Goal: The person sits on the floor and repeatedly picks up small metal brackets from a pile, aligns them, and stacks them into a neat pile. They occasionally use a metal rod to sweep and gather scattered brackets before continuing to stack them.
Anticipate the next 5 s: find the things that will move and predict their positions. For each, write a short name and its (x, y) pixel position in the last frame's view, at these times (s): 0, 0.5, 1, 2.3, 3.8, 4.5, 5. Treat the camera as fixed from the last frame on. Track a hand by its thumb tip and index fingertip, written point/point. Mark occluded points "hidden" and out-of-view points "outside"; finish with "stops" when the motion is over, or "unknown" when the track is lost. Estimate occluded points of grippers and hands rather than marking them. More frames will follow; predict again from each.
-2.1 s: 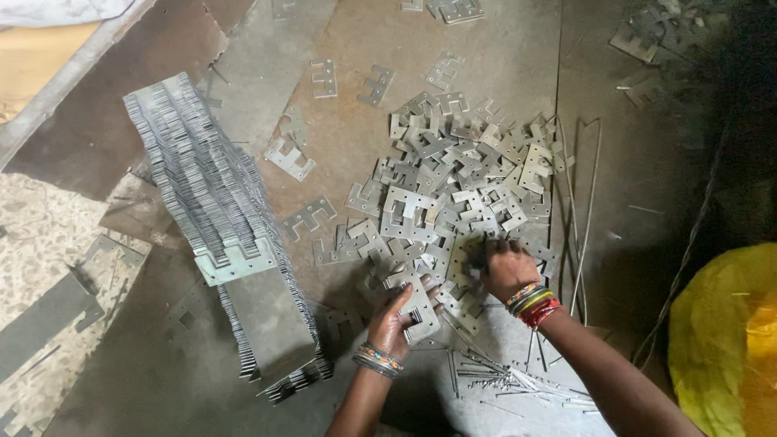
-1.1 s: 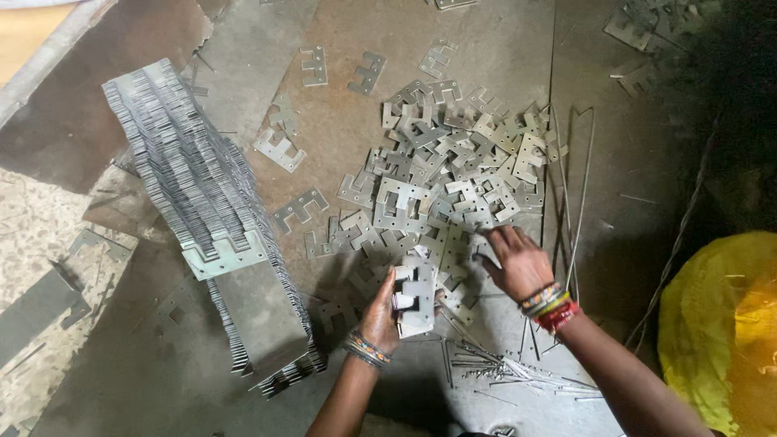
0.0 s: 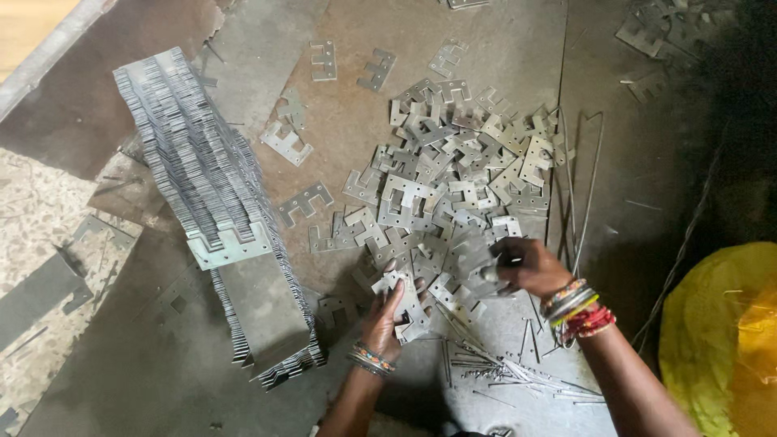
stack of E-shaped metal brackets: (404, 305) (401, 312) (401, 309) (433, 308) (426, 305) (424, 313) (419, 303)
left hand: (396, 284)/(407, 278) (378, 283)/(404, 283) (375, 281)/(405, 278) (435, 301)/(428, 279) (410, 272)/(437, 281) (420, 281)/(422, 279) (414, 280)/(423, 276)
right hand: (496, 272)/(491, 257) (467, 252)/(453, 242) (479, 252)/(478, 253) (517, 273)/(513, 260) (516, 238)/(527, 221) (506, 237)/(499, 217) (508, 252)/(523, 244)

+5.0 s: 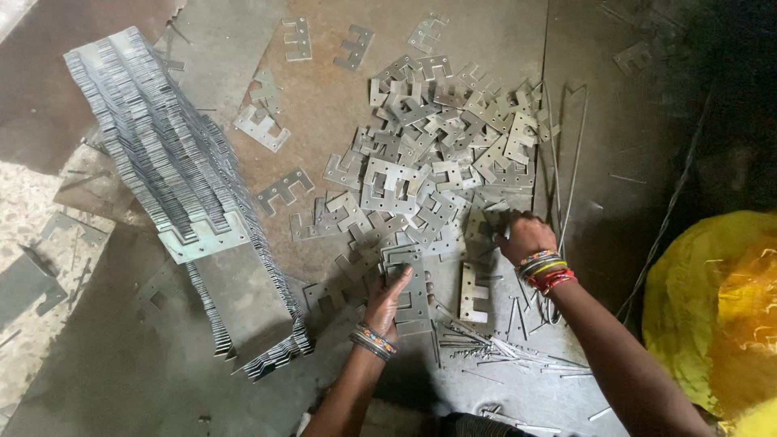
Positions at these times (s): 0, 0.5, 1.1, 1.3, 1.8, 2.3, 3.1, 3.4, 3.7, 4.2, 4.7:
stack of E-shaped metal brackets: (408, 291) (402, 288) (400, 289) (401, 291) (382, 305) (377, 312) (378, 309) (385, 305) (386, 304) (378, 309) (367, 314)
left hand: (402, 268)/(411, 264) (364, 256)/(403, 255) (349, 263)/(392, 260) (348, 264)/(390, 258) (345, 270)/(379, 272) (332, 269)/(383, 269) (363, 280)/(387, 283) (368, 279)/(386, 273) (371, 275)/(390, 275) (346, 274)/(380, 273) (353, 294)/(369, 286)
right hand: (498, 237)/(512, 228) (479, 237)/(499, 213) (484, 240)/(488, 230) (453, 260)/(456, 238) (454, 243)/(435, 221) (449, 255)/(441, 231) (447, 222)/(449, 197) (451, 242)/(449, 222) (439, 240)/(467, 210) (428, 270)/(423, 242) (395, 190)/(392, 164)

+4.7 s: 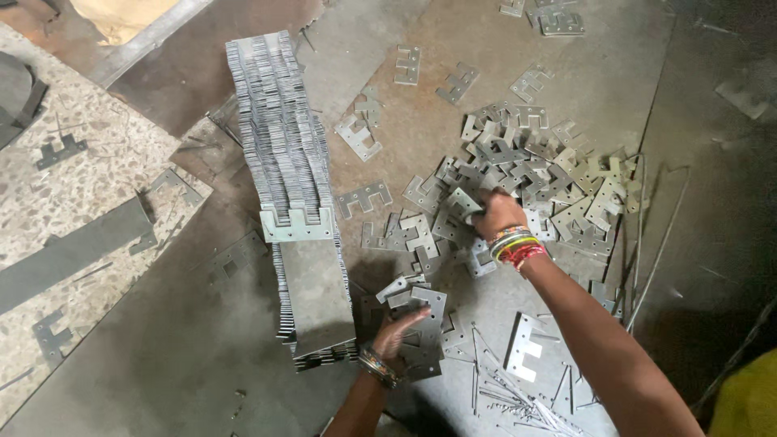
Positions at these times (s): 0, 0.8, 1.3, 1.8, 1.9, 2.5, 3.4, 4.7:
stack of E-shaped metal brackets: (420, 330) (401, 324) (410, 324) (410, 325) (414, 319) (417, 321) (412, 335) (415, 335)
left hand: (413, 307)/(427, 305) (392, 288)/(401, 280) (398, 305)/(417, 303) (387, 292)/(412, 294) (388, 292)/(409, 290) (388, 294)/(410, 297) (398, 312)/(413, 310) (408, 313)/(419, 313)
right hand: (476, 219)/(478, 196) (461, 265)/(455, 241) (481, 269)/(477, 234) (483, 286)/(463, 260) (478, 285)/(456, 258) (470, 283)/(459, 259) (486, 296)/(467, 270) (506, 280)/(501, 248)

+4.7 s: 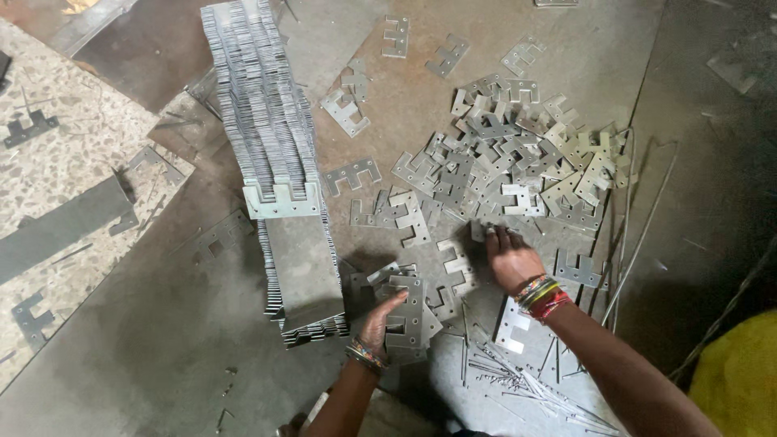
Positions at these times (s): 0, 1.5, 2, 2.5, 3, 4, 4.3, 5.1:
stack of E-shaped metal brackets: (407, 316) (404, 315) (399, 322) (402, 336) (399, 330) (411, 327) (426, 311) (344, 245)
left hand: (399, 294)/(410, 293) (389, 298)/(405, 295) (380, 295)/(400, 297) (394, 314)/(411, 313) (386, 316)/(400, 312) (397, 308)/(416, 310) (419, 301)/(424, 282) (319, 288)/(330, 233)
right hand: (498, 259)/(494, 228) (458, 318)/(441, 293) (471, 312)/(461, 284) (480, 280)/(473, 260) (425, 299)/(407, 280) (490, 277)/(495, 265) (464, 282)/(462, 247) (339, 255)/(339, 204)

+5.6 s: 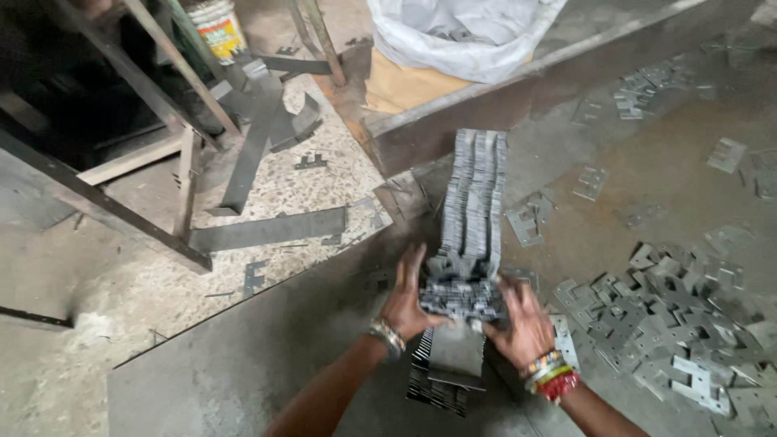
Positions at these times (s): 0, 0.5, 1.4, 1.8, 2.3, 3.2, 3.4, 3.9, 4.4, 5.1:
small bunch of E-shaped metal brackets: hidden hidden hidden hidden hidden (570, 367) (593, 411) (598, 436) (589, 435) outside
left hand: (451, 329)/(422, 244) (449, 323)/(411, 249) (466, 334)/(436, 261) (461, 326)/(431, 261) (460, 307)/(425, 246) (575, 379)/(550, 331) (579, 431)/(566, 378) outside/(604, 430) (602, 435)/(603, 415) outside/(613, 418)
right hand: (487, 329)/(505, 283) (472, 335)/(503, 279) (486, 335)/(515, 284) (478, 331)/(512, 284) (470, 323)/(504, 269) (611, 367)/(622, 332) (643, 414)/(647, 373) outside/(670, 423) outside/(652, 433) outside/(737, 436)

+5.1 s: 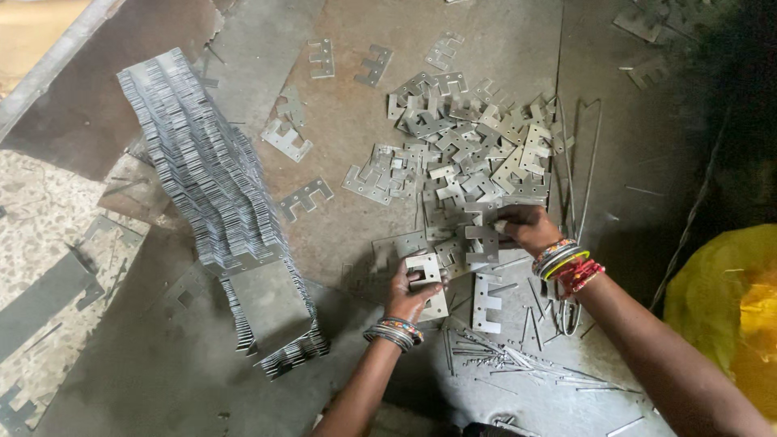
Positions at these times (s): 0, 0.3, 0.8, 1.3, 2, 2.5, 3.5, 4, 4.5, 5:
small bunch of E-shaped metal brackets: (426, 284) (440, 289) (417, 281) (410, 274) (397, 292) (411, 291) (365, 293) (367, 302) (373, 315) (356, 321)
E-shaped metal bracket: (482, 233) (502, 232) (480, 316) (480, 316) (480, 316) (480, 316) (480, 316) (480, 316) (480, 316) hidden
left hand: (438, 287)/(424, 261) (446, 280)/(438, 264) (406, 260)/(419, 258) (387, 248)/(404, 244) (395, 273)/(402, 268) (394, 263)/(419, 270) (349, 287)/(362, 282) (353, 297)/(356, 282) (362, 308)/(359, 302) (352, 319)/(349, 310)
right hand: (506, 228)/(493, 217) (522, 226)/(515, 218) (473, 244)/(444, 226) (458, 216)/(457, 201) (496, 234)/(477, 220) (465, 219)/(452, 196) (409, 242)/(417, 220) (429, 244)/(419, 232) (364, 106)/(345, 70) (398, 296)/(380, 272)

